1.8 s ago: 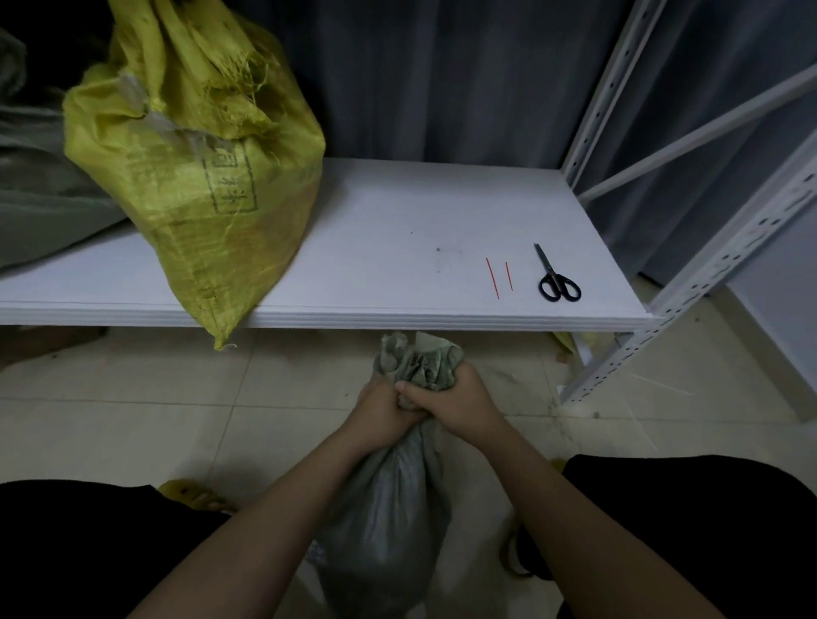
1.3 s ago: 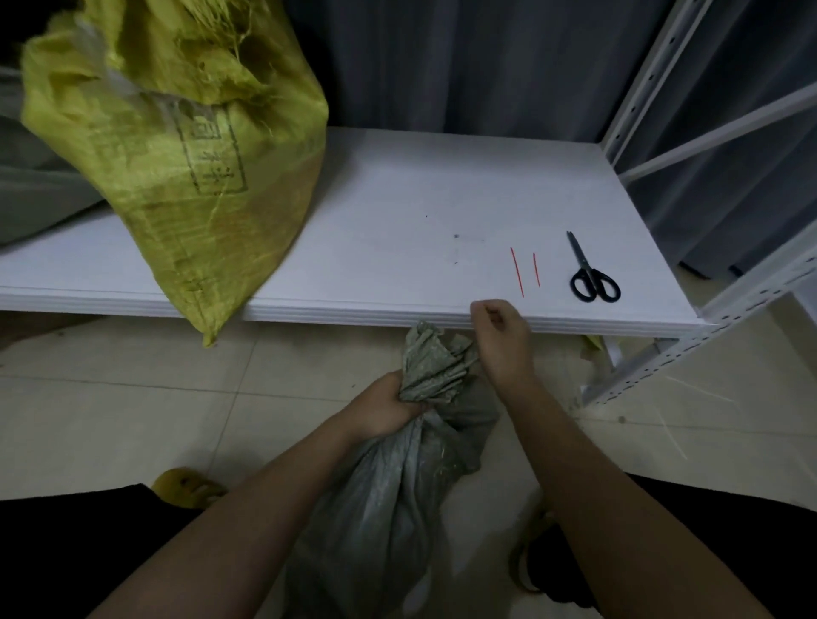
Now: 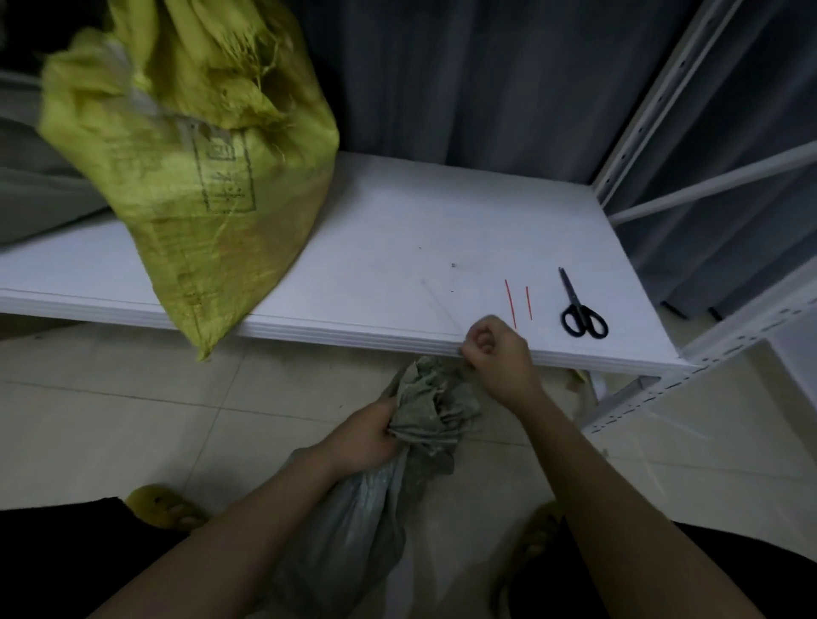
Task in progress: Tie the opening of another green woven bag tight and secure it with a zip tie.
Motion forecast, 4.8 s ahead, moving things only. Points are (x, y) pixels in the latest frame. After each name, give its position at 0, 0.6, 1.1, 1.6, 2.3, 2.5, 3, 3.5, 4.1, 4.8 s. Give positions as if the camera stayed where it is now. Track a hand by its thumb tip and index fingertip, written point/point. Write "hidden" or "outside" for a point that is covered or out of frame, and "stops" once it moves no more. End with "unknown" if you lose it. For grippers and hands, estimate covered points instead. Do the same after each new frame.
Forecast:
small green woven bag: (364, 504) (379, 554) (395, 554) (385, 545) (397, 557) (384, 559) (355, 564) (352, 550) (380, 536) (387, 520)
left hand: (417, 429)/(427, 417) (431, 467)/(425, 417) (430, 456)/(409, 433) (424, 438)/(400, 424) (432, 426)/(421, 394) (421, 427)/(420, 399) (411, 445)/(398, 438) (411, 484)/(394, 487) (401, 479)/(407, 485) (400, 479)/(407, 495)
right hand: (466, 346)/(469, 344) (439, 438)/(436, 434) (443, 425)/(451, 420) (443, 444)/(440, 422) (430, 451)/(431, 455) (412, 435)/(422, 445) (421, 440)/(415, 438) (405, 484)/(405, 475) (407, 494)/(411, 492) (408, 496)/(410, 494)

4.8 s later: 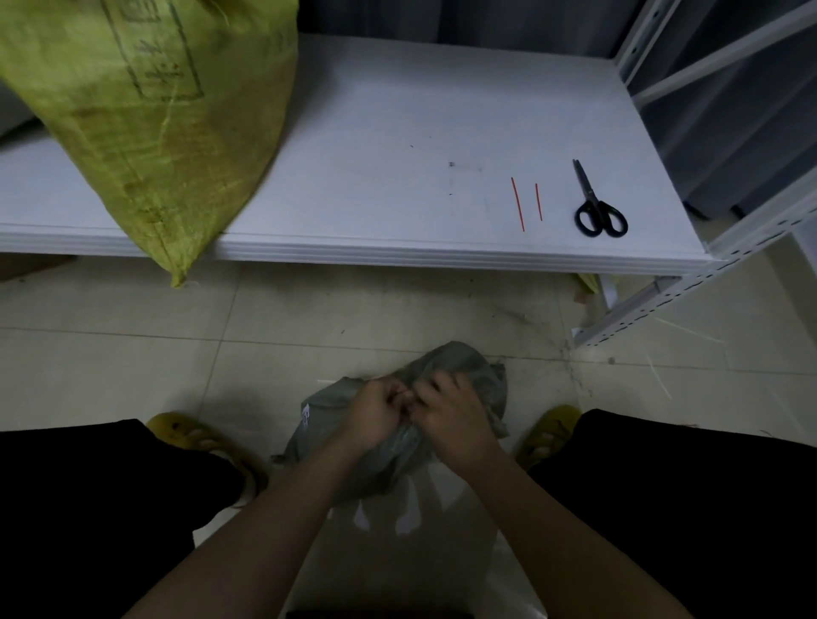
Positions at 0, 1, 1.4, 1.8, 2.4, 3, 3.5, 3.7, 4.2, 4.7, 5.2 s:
small green woven bag: (393, 431) (396, 432) (397, 431) (398, 432) (398, 434) (398, 439) (398, 438) (399, 437) (394, 436) (398, 444) (399, 457)
white zip tie: hidden (414, 399) (416, 399) (417, 400) (419, 401) (415, 410) (413, 412) (418, 411) (408, 409) (411, 419) (409, 416)
left hand: (404, 394)/(413, 408) (400, 392)/(415, 395) (403, 397)/(414, 400) (406, 398)/(416, 401) (410, 401)/(418, 403) (415, 410)/(416, 409) (406, 395)/(411, 402) (410, 401)/(414, 409) (402, 395)/(407, 402) (401, 411)/(401, 421) (401, 403)/(402, 412)
right hand: (413, 409)/(416, 407) (412, 398)/(400, 409) (412, 401)/(401, 410) (413, 401)/(402, 412) (416, 402)/(408, 415) (408, 411)/(415, 429) (420, 419)/(419, 404) (430, 408)/(419, 402) (407, 447)/(424, 411) (445, 396)/(441, 406) (444, 386)/(438, 368)

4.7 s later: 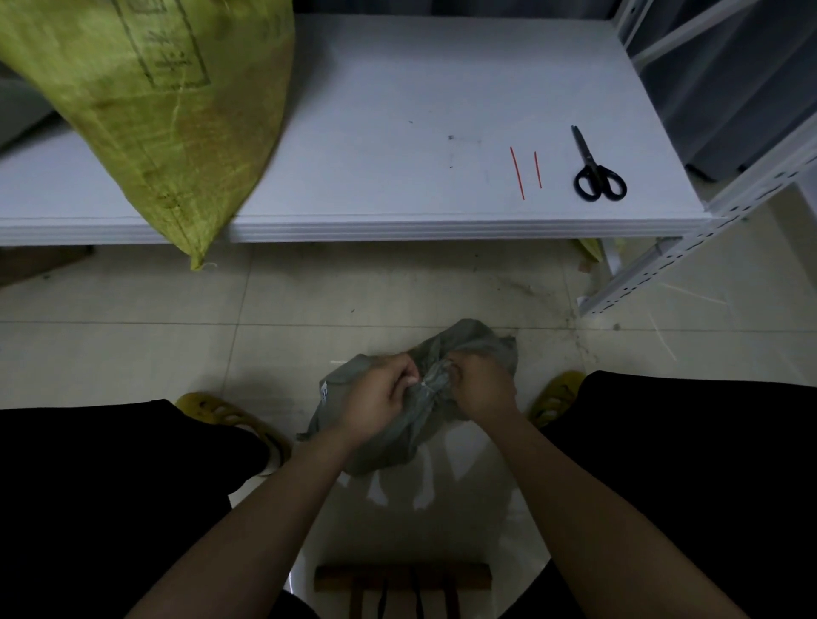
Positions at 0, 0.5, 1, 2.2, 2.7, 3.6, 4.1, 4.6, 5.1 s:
small green woven bag: (411, 406) (412, 417) (414, 418) (416, 425) (420, 421) (419, 412) (409, 403) (421, 429) (426, 419)
white zip tie: (423, 382) (420, 378) (416, 374) (418, 374) (421, 378) (410, 367) (424, 360) (427, 372) (441, 372)
left hand: (413, 375)/(413, 384) (412, 367)/(414, 374) (405, 360)/(407, 368) (409, 362)/(403, 363) (413, 380)/(408, 396) (410, 364)/(397, 383) (426, 357)/(418, 376) (424, 340)/(370, 311) (412, 365)/(414, 345)
right hand: (454, 361)/(450, 371) (452, 352)/(446, 335) (433, 403)/(425, 372) (421, 382)/(429, 366) (433, 374)/(443, 378) (436, 359)/(438, 342) (427, 377)/(424, 360) (421, 373)/(420, 378) (438, 373)/(436, 383)

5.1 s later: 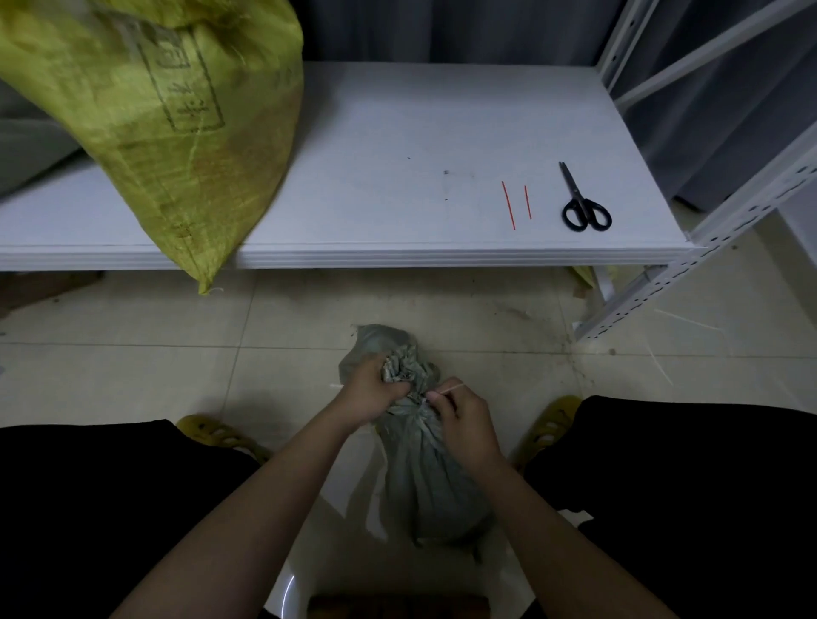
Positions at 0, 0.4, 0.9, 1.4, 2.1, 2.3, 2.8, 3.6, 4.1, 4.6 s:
small green woven bag: (421, 440) (415, 433) (395, 409) (393, 419) (400, 416) (403, 420) (416, 405) (420, 372) (407, 397) (398, 418)
white zip tie: (437, 394) (433, 395) (419, 377) (416, 379) (436, 374) (437, 374) (448, 356) (423, 347) stops
black-handled scissors: (581, 202) (581, 202) (581, 202) (581, 202) (581, 202) (581, 202) (581, 202) (578, 199) (482, 266) (449, 386)
left hand: (408, 387)/(410, 367) (409, 375)/(413, 358) (403, 347)/(417, 324) (386, 359)/(381, 347) (402, 382)/(423, 339) (420, 407)/(407, 361) (418, 379)/(414, 353) (431, 329)/(424, 310) (406, 361)/(402, 349) (395, 383)/(392, 371)
right hand: (434, 395)/(431, 405) (425, 391)/(427, 404) (422, 381)/(421, 387) (420, 381)/(424, 390) (424, 378)/(424, 385) (423, 376)/(425, 385) (450, 357)/(451, 358) (580, 207)/(596, 201) (485, 287)/(500, 274) (449, 399)/(458, 411)

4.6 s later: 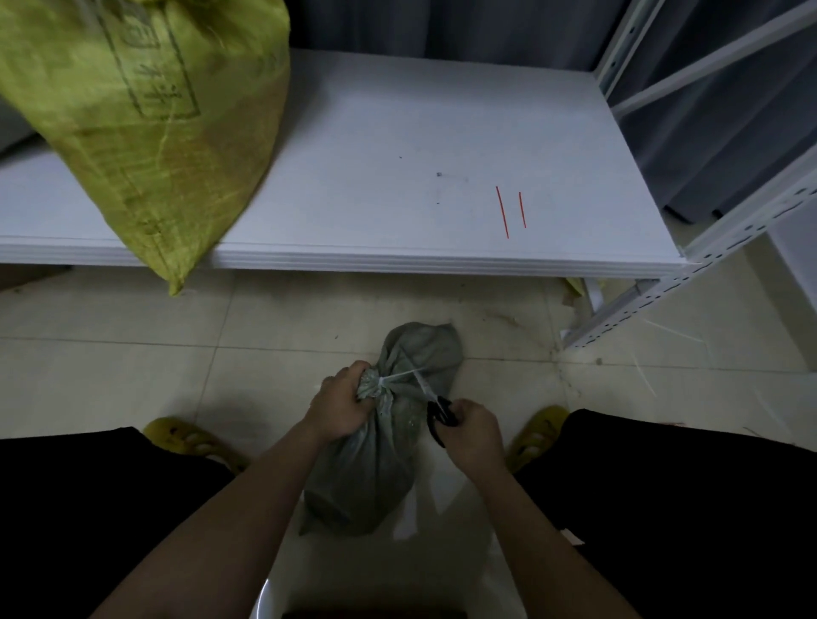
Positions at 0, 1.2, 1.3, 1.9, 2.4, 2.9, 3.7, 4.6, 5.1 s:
small green woven bag: (380, 431) (391, 436) (393, 436) (398, 427) (380, 428) (377, 431) stops
white zip tie: (398, 375) (398, 375) (398, 375) (455, 409) (398, 368) (377, 360) (382, 354) (398, 363) (391, 358)
black-handled scissors: (435, 401) (439, 428) (449, 425) (464, 415) (445, 419) (424, 408) (415, 403) (413, 405) (409, 406)
left hand: (379, 395)/(376, 382) (389, 394)/(377, 368) (389, 392)/(388, 362) (426, 409)/(426, 399) (387, 375)/(389, 382) (373, 362)/(373, 370) (385, 353)/(383, 357) (393, 365)/(395, 371) (389, 354)/(392, 359)
right hand: (434, 414)/(444, 426) (428, 429)/(452, 446) (441, 426)/(462, 444) (459, 423)/(475, 445) (429, 429)/(461, 442) (413, 429)/(455, 419) (410, 414)/(442, 410) (392, 419)/(440, 414) (389, 426)/(438, 414)

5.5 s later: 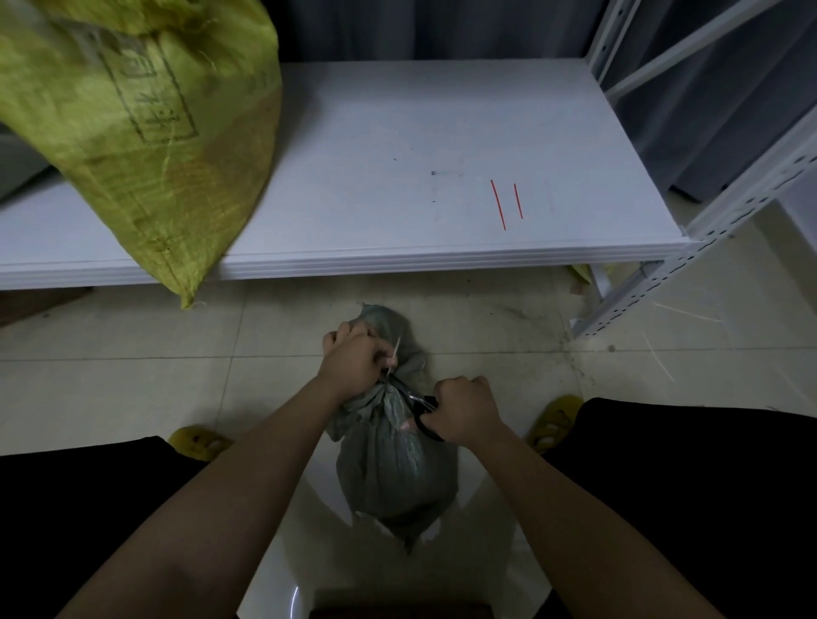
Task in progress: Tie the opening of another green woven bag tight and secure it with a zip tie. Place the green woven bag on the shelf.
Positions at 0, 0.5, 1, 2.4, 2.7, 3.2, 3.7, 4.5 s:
small green woven bag: (394, 431) (407, 431) (407, 431) (407, 431) (406, 428) (396, 420) (381, 436) (348, 449)
white zip tie: (393, 356) (392, 313) (449, 243) hidden hidden hidden hidden hidden
black-handled scissors: (416, 402) (436, 391) (510, 276) (573, 202) stops
left hand: (393, 354)/(398, 359) (391, 326)/(389, 336) (443, 255)/(443, 265) (441, 259)/(436, 270) (384, 354)/(376, 347) (381, 375)/(371, 370) (397, 391)/(388, 348) (375, 328)/(364, 283)
right hand: (401, 423)/(447, 409) (428, 395)/(459, 406) (507, 299)/(510, 315) (503, 270)/(502, 274) (410, 390)/(413, 363) (400, 378)/(407, 370) (382, 357)/(385, 348) (387, 347)/(386, 292)

